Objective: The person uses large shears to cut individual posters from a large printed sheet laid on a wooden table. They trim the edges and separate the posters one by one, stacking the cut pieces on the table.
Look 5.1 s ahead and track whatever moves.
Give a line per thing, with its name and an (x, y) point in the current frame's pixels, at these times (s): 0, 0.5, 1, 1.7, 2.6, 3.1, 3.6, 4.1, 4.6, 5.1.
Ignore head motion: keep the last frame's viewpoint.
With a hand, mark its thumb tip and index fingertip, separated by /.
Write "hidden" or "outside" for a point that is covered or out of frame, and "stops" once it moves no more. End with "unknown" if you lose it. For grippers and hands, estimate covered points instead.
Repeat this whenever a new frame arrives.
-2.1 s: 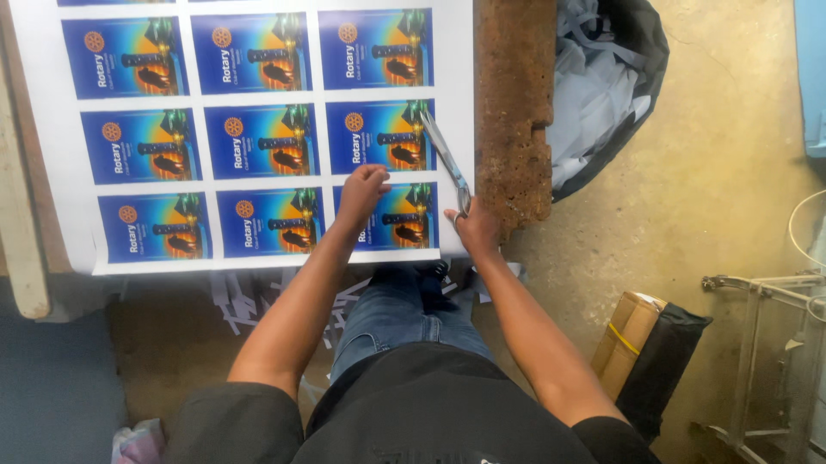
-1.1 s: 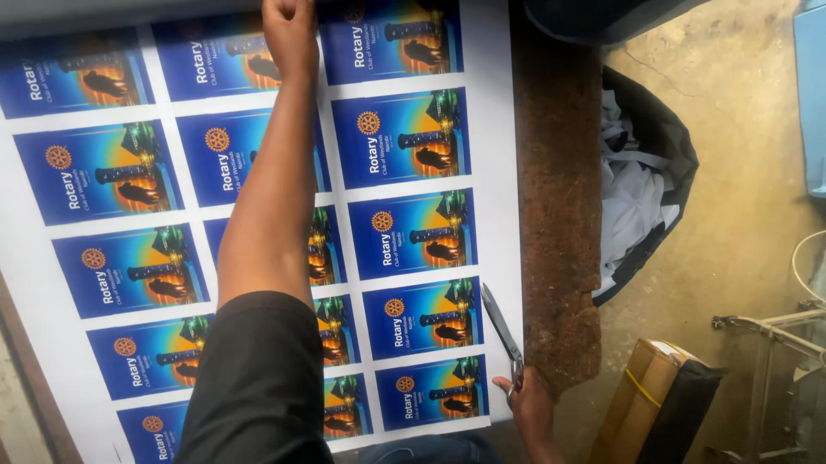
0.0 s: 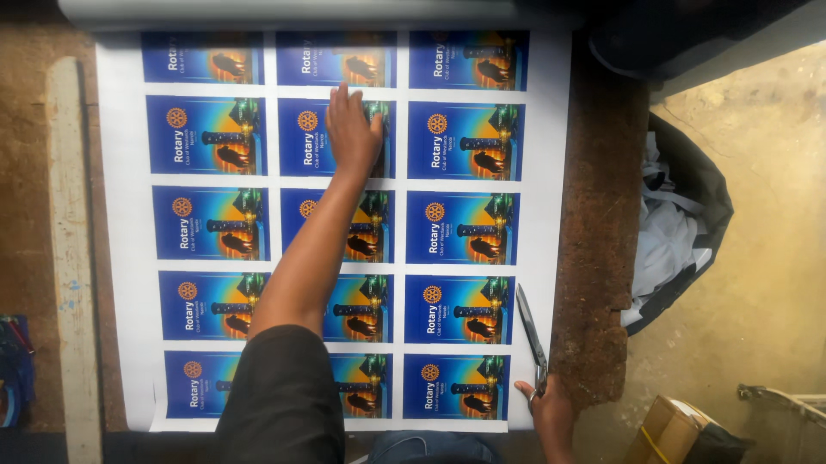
large metal shears: (534, 343) (536, 331) (548, 379) outside (516, 429) (517, 426) (516, 425) (517, 413) (518, 404) (520, 391)
large printed sheet of Rotary posters: (336, 226) (340, 211) (340, 211) (340, 211) (331, 343) (330, 348) (335, 354) stops
left hand: (379, 115)/(362, 95) (352, 336)/(326, 315) (433, 421)/(414, 396) (480, 417)/(479, 404) (490, 422)/(489, 417) (488, 421)/(485, 423) (488, 423)/(488, 425) stops
right hand: (518, 380)/(544, 380) (521, 373)/(543, 373) (527, 410)/(545, 420) outside (500, 454)/(505, 461) (497, 440)/(505, 449) (494, 438)/(506, 454) (496, 425)/(506, 439) (494, 419)/(509, 432) (495, 400)/(507, 410)

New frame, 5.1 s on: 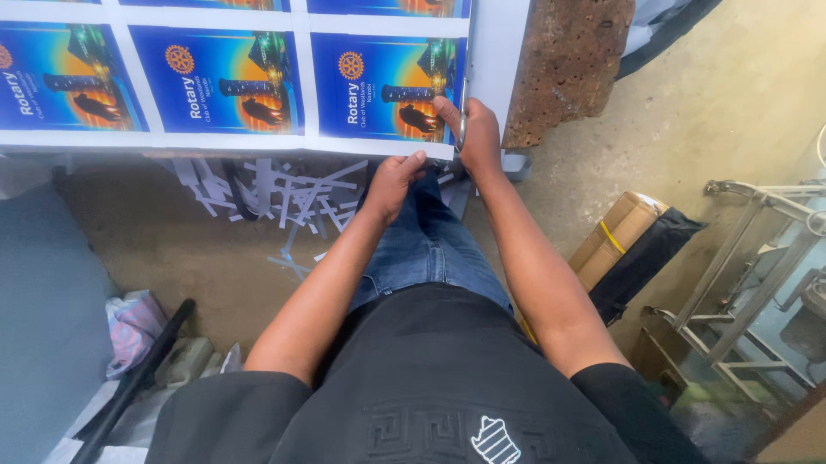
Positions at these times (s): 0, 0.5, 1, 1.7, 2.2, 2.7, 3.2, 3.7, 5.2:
large metal shears: (466, 85) (467, 54) (470, 30) outside outside outside outside outside outside
large printed sheet of Rotary posters: (232, 67) (229, 62) (229, 53) (222, 32) (210, 3) stops
left hand: (427, 151)/(432, 156) (422, 155)/(432, 158) (422, 155)/(433, 156) (422, 155)/(433, 156) (426, 169)/(435, 185) (466, 98)/(465, 40) (470, 114)/(478, 68) stops
right hand: (430, 93)/(449, 119) (437, 64)/(451, 90) (439, 40)/(454, 68) outside/(461, 24) outside/(472, 24) outside/(480, 27) outside/(473, 12) outside outside

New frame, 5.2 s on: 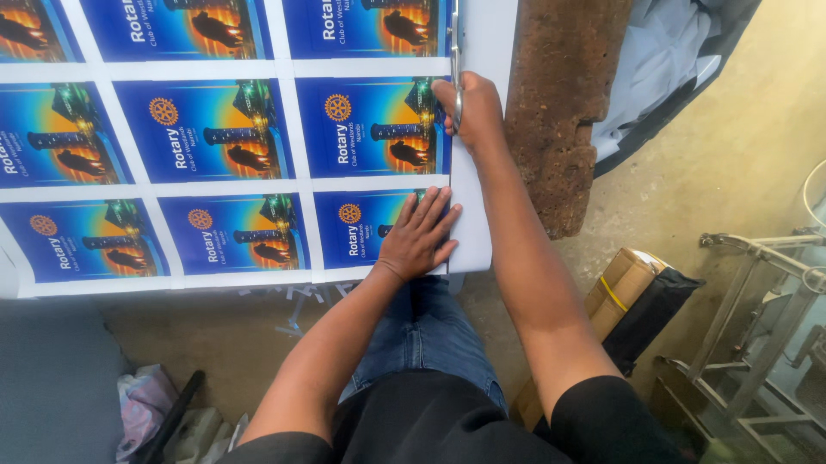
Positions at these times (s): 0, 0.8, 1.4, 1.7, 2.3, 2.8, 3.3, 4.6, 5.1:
large metal shears: (456, 58) outside outside outside outside outside outside outside (463, 4)
right hand: (437, 80)/(439, 94) (434, 21)/(440, 41) outside/(439, 9) outside/(440, 5) outside outside outside outside (446, 61)/(455, 73)

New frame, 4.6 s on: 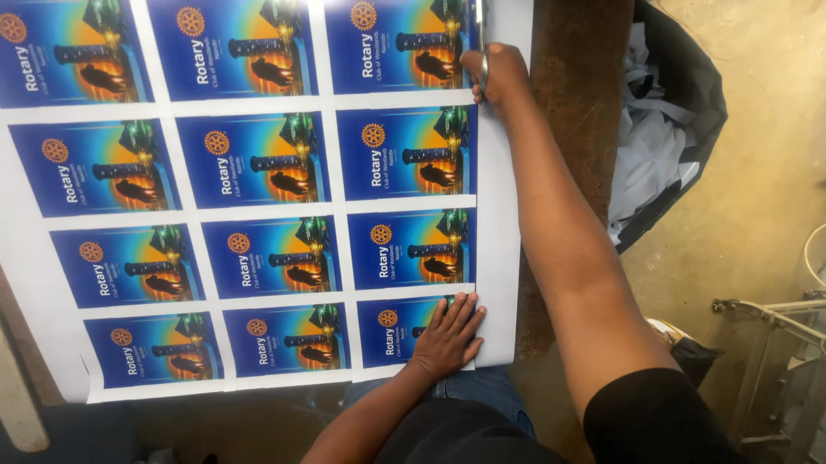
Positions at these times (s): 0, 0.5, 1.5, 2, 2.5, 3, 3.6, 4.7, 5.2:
large metal shears: (481, 32) (484, 159) (465, 400) (400, 419) (359, 364) (355, 360) (351, 362) (353, 322) (348, 307)
large printed sheet of Rotary posters: (258, 174) (258, 174) (258, 174) (293, 281) (298, 287) (292, 303) (293, 301) (284, 307) (284, 298)
left hand: (482, 339)/(485, 307) (484, 341)/(485, 311) (333, 360)/(341, 353) (322, 355)/(328, 346) (338, 362)/(344, 360) (334, 377)/(340, 385) (335, 373)/(340, 387) (327, 383)/(327, 404) (328, 381)/(331, 394)
right hand: (468, 63)/(469, 69) (471, 198)/(478, 205) (453, 445)/(457, 446) (397, 453)/(409, 458) (343, 385)/(354, 392) (332, 380)/(348, 393) (326, 383)/(348, 398) (326, 341)/(353, 357) (323, 324)/(349, 342)

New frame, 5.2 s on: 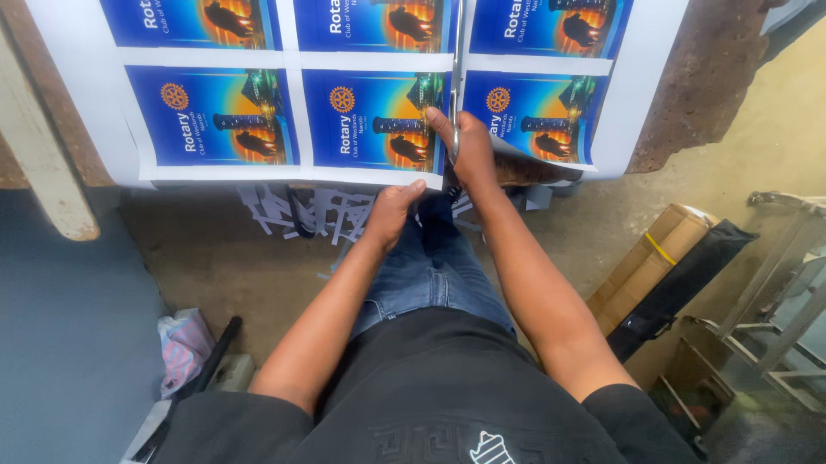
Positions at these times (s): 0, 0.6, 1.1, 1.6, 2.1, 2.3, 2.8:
large metal shears: (457, 90) (460, 63) (460, 40) (459, 27) (462, 5) outside outside
large printed sheet of Rotary posters: (374, 80) (374, 67) (373, 60) (372, 53) (373, 43) stops
right hand: (427, 109)/(449, 140) (424, 81)/(451, 118) (424, 59)/(451, 95) (429, 47)/(451, 82) (432, 24)/(456, 62) outside/(466, 32) outside/(465, 7)

